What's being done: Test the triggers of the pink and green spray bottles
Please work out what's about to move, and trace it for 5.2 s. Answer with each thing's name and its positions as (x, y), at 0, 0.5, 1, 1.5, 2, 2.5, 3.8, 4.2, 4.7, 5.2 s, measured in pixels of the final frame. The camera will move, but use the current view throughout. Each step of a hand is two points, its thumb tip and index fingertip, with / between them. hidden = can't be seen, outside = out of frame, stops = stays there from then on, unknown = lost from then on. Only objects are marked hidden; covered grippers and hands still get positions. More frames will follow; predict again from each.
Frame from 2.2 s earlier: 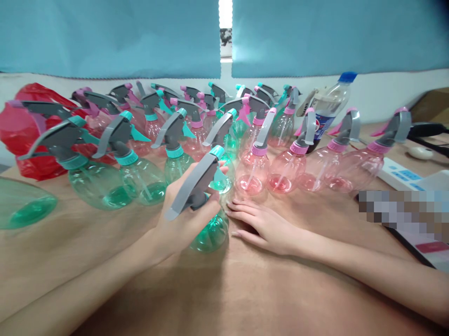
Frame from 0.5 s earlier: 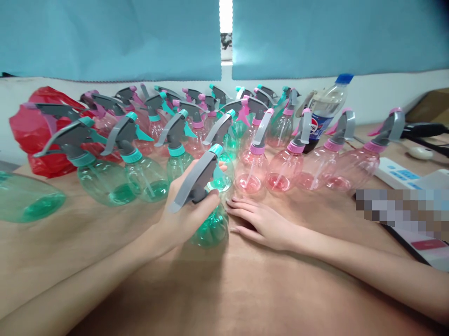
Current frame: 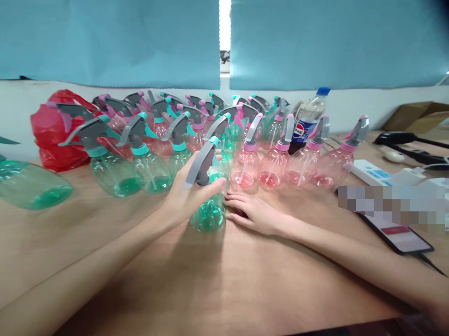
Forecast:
green spray bottle: (206, 189) (205, 194) (157, 208) (46, 208) (59, 184) (57, 181) (55, 174) stops
green spray bottle: (107, 162) (107, 162) (107, 162) (107, 162) (109, 172) (111, 171) (113, 244) (172, 232) (205, 211) (203, 209)
left hand: (224, 178)/(220, 155) (221, 210)/(211, 174) (164, 225)/(160, 200) (47, 218)/(39, 199) (63, 194)/(51, 188) (60, 190)/(49, 188) unknown
right hand: (227, 218)/(220, 207) (238, 212)/(228, 200) (199, 201)/(195, 200) (100, 199)/(105, 176) (84, 186)/(105, 163) (91, 183)/(101, 168) (95, 280)/(98, 244) (171, 264)/(169, 230) (237, 223)/(228, 205) (234, 226)/(226, 207)

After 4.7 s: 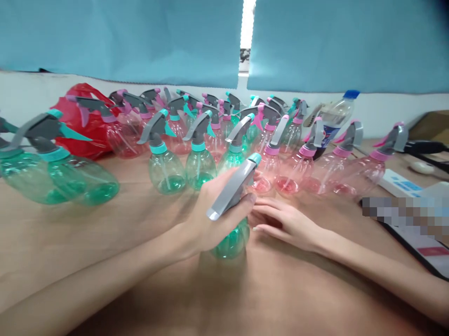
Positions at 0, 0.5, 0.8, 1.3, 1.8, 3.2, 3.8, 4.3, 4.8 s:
green spray bottle: (230, 217) (230, 215) (228, 215) (226, 205) (227, 206) (228, 206) (227, 205) (223, 207) (222, 205)
left hand: (252, 195)/(256, 182) (241, 202)/(253, 201) (240, 202)/(248, 203) (241, 187)/(250, 170) (243, 187)/(248, 177) (243, 189)/(247, 176) (240, 189)/(246, 181) (235, 193)/(242, 191) (236, 191)/(236, 190)

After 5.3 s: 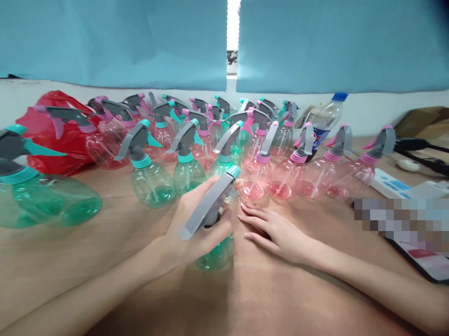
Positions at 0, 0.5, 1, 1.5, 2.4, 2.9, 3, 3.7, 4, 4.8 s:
left hand: (227, 211)/(229, 205) (228, 211)/(234, 189) (227, 213)/(233, 188) (225, 217)/(231, 195) (226, 216)/(232, 200) (228, 216)/(236, 188) (228, 216)/(236, 188) (231, 217)/(237, 185) (231, 217)/(238, 189) (226, 216)/(236, 189)

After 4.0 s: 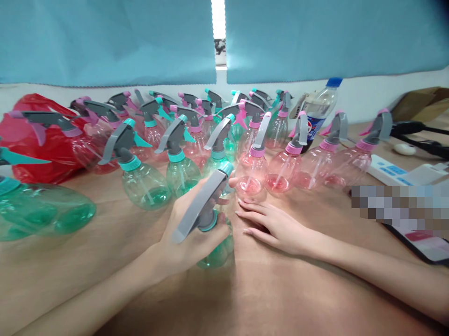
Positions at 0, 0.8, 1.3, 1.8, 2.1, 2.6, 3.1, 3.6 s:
left hand: (226, 216)/(231, 186) (220, 216)/(229, 187) (220, 218)/(224, 201) unknown

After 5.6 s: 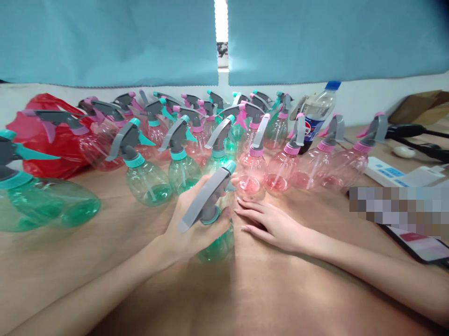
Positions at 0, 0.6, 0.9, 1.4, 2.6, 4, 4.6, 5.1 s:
green spray bottle: (213, 220) (211, 226) (207, 229) (167, 242) hidden (92, 184) stops
green spray bottle: (142, 172) (142, 172) (142, 172) (142, 172) (144, 181) (158, 222) (228, 223) (220, 211)
left hand: (233, 207)/(231, 187) (228, 215)/(228, 171) (224, 229)/(212, 174) (172, 255)/(169, 227) unknown
right hand: (245, 230)/(234, 211) (245, 229)/(235, 212) (240, 229)/(232, 217) (212, 226)/(210, 221) (124, 187)/(138, 178) (149, 236)/(151, 216) (217, 260)/(224, 225) (250, 244)/(242, 209)

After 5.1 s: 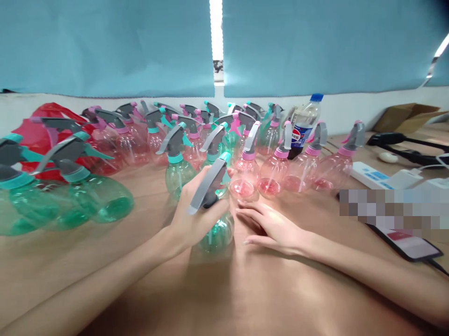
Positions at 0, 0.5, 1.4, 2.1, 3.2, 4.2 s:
green spray bottle: (213, 210) (208, 201) stops
left hand: (224, 198)/(229, 185) (214, 197)/(218, 193) (216, 199)/(224, 185) (217, 200)/(228, 176) (216, 199)/(217, 189) (219, 198)/(223, 186)
right hand: (244, 245)/(236, 212) (244, 238)/(235, 213) (245, 234)/(234, 214) stops

